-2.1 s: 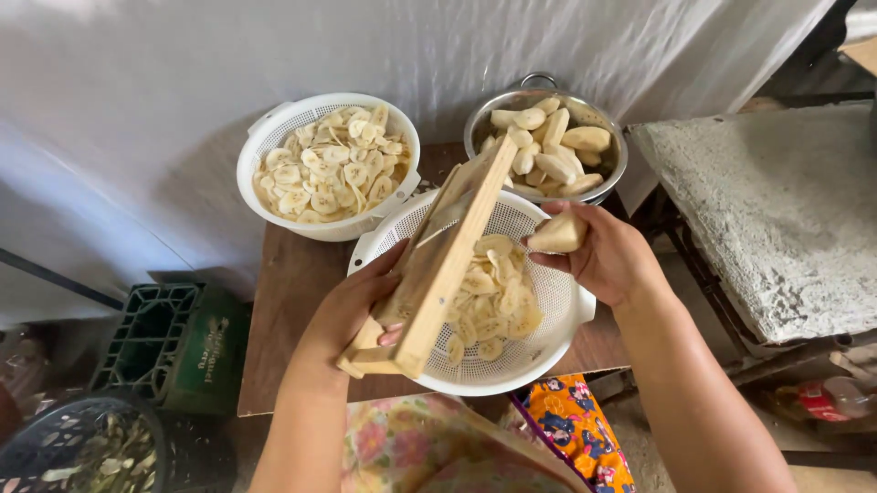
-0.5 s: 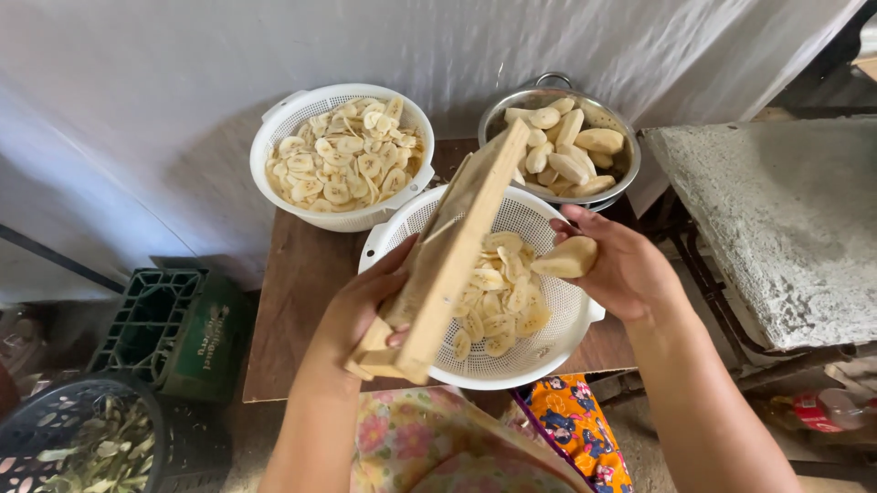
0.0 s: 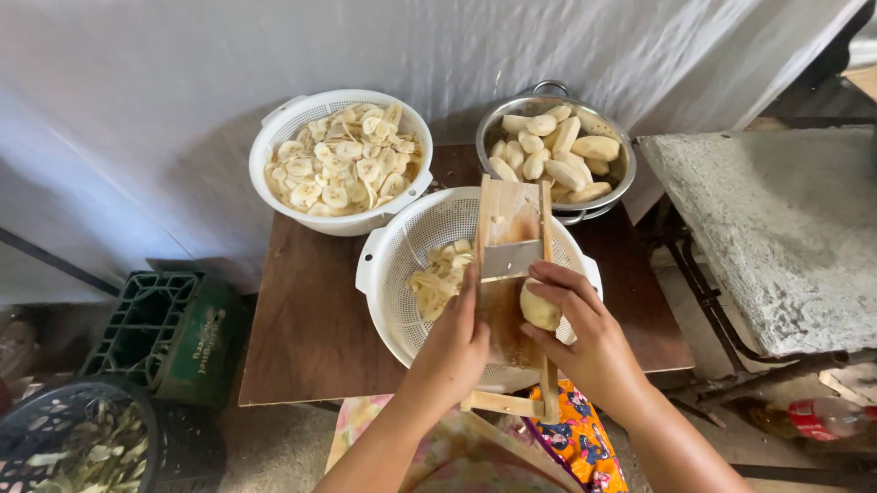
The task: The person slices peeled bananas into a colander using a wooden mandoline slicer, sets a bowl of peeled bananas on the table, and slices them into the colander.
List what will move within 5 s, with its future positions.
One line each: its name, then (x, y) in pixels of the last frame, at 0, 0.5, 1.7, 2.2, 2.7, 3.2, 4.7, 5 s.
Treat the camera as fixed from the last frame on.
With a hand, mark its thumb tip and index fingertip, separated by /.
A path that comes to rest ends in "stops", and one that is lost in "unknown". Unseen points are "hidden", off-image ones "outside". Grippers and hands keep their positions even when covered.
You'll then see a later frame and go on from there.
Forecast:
peeled banana piece: (540, 305) (528, 315) (526, 319) (529, 299) (538, 263) (530, 234) (528, 263) (530, 242)
right hand: (530, 326)/(535, 279) (527, 340)/(532, 292) (531, 334)/(532, 292) (530, 320)/(535, 275) (542, 289)/(545, 249) (531, 254)/(532, 216) (533, 283)/(539, 250) (530, 262)/(536, 230)

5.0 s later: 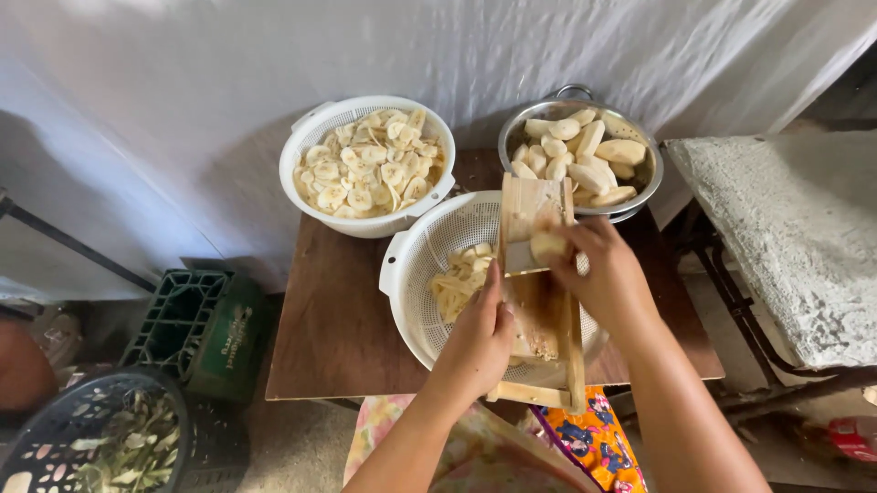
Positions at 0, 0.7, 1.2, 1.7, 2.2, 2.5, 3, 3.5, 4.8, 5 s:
wooden mandoline slicer: (539, 286) (536, 290) (532, 289) (531, 287) (532, 288) (536, 288) (541, 292) (537, 289) (469, 254) (475, 263)
peeled banana piece: (548, 246) (544, 313) (544, 278) (539, 244) (541, 231) (547, 302) (549, 316) (547, 298) (586, 267) (581, 264)
left hand: (507, 309)/(491, 259) (504, 314)/(492, 262) (502, 312)/(485, 262) (503, 310)/(487, 260) (504, 304)/(488, 258) (505, 310)/(492, 259) (507, 318)/(493, 264) (507, 313)/(493, 261) (425, 274)/(465, 271) (436, 288)/(470, 284)
right hand: (549, 265)/(555, 234) (549, 328)/(548, 295) (550, 298)/(550, 266) (541, 260)/(546, 234) (544, 243)/(542, 220) (556, 309)/(553, 280) (554, 323)/(554, 296) (550, 311)/(550, 285) (583, 239)/(568, 250) (535, 257)/(532, 239)

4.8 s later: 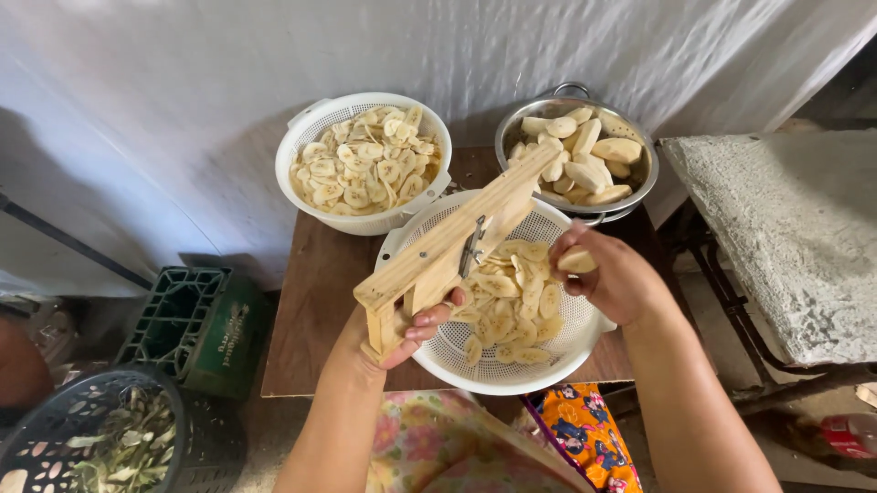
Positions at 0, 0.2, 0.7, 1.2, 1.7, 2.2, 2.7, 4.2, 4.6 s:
wooden mandoline slicer: (456, 246) (463, 255) (456, 258) (488, 272) (498, 275) (516, 286) (516, 286) (510, 286) (507, 275)
peeled banana piece: (575, 262) (570, 258) (558, 248) (571, 244) (612, 251) (529, 281) (525, 285) (515, 228) (514, 221)
left hand: (412, 265)/(452, 263) (423, 280)/(458, 276) (425, 281)/(445, 251) (447, 288)/(451, 252) (462, 289)/(461, 251) (484, 313)/(469, 259) (484, 315)/(467, 261) (478, 306)/(467, 258) (477, 301)/(464, 254)
right hand: (572, 233)/(558, 244) (524, 251)/(522, 233) (528, 248)/(539, 243) (569, 228)/(565, 238) (627, 214)/(590, 233) (517, 302)/(532, 266) (522, 307)/(530, 272) (519, 243)/(517, 223) (524, 235)/(517, 216)

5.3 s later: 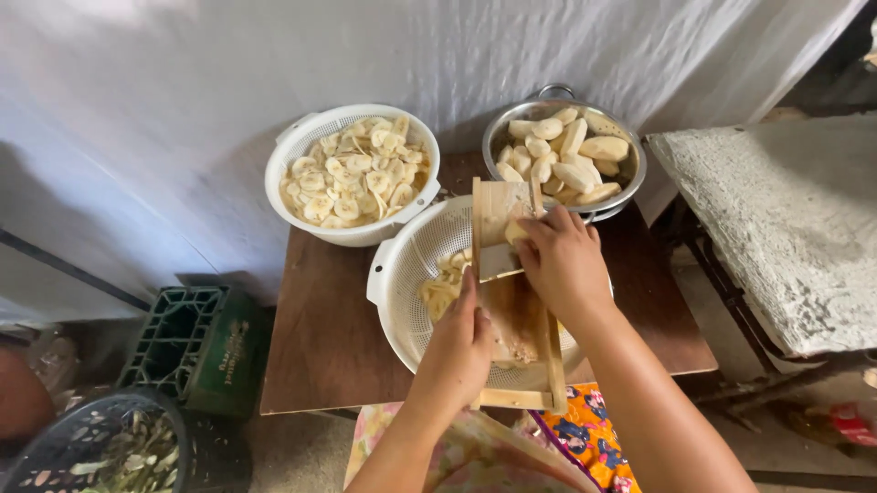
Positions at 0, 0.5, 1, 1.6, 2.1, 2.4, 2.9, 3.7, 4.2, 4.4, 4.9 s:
peeled banana piece: (517, 233) (520, 226) (524, 244) (518, 228) (518, 254) (522, 262) (522, 240) (532, 313) (525, 300) (521, 250) (522, 295)
right hand: (521, 248)/(522, 226) (525, 243)/(528, 225) (527, 261)/(531, 246) (523, 244)/(522, 229) (531, 270)/(521, 245) (531, 279)/(526, 256) (527, 257)/(525, 236) (537, 322)/(537, 299) (530, 314)/(530, 293) (529, 263)/(529, 248) (533, 304)/(530, 283)

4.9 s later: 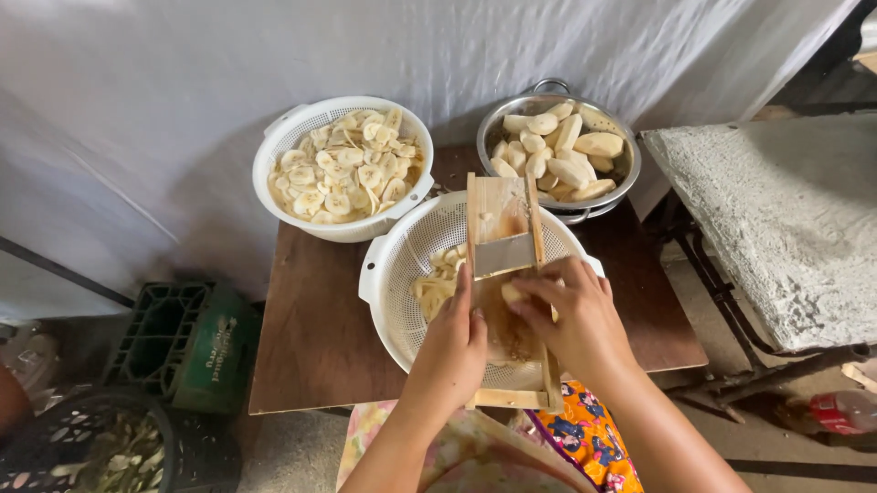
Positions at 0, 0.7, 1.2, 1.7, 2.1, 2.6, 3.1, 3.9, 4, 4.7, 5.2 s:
peeled banana piece: (514, 292) (516, 285) (514, 254) (516, 270) (509, 248) (514, 250) (519, 282) (517, 287) (514, 280) (517, 282) (510, 258)
right hand: (525, 301)/(522, 279) (520, 300)/(523, 273) (515, 273)/(521, 249) (513, 281)/(518, 254) (510, 263)/(511, 239) (515, 265)/(517, 241) (521, 293)/(522, 270) (518, 298)/(517, 273) (517, 293)/(516, 269) (524, 290)/(519, 268) (513, 267)/(514, 249)

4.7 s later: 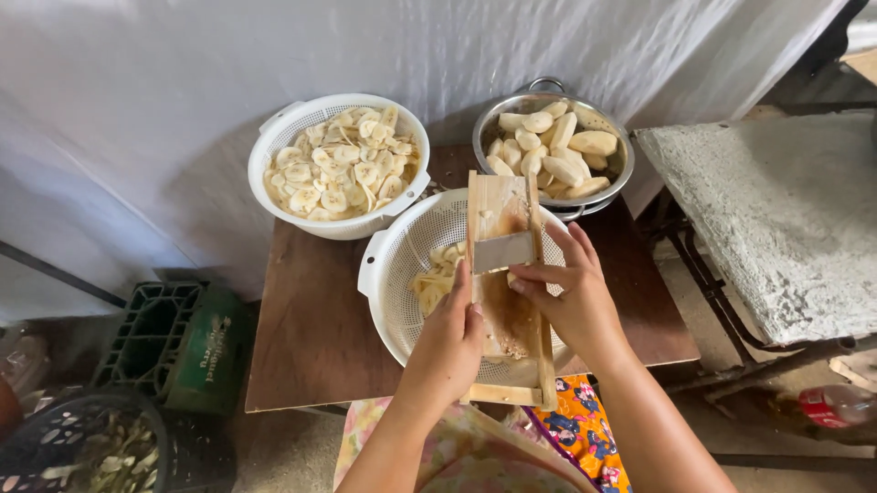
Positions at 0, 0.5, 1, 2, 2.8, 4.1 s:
wooden mandoline slicer: (507, 285) (499, 285) (498, 287) (501, 282) (496, 284) (485, 278)
peeled banana piece: (513, 278) (506, 255) (512, 276) hidden hidden hidden
left hand: (475, 306)/(460, 259) (472, 308)/(454, 261) (469, 311)/(451, 265) (473, 307)/(455, 260) (469, 309)/(451, 262) (457, 301)/(438, 255)
right hand: (520, 286)/(515, 265) (509, 264)/(510, 246) (518, 281)/(516, 264) (511, 275)/(511, 257) (507, 271)/(510, 260) (552, 170)/(552, 149)

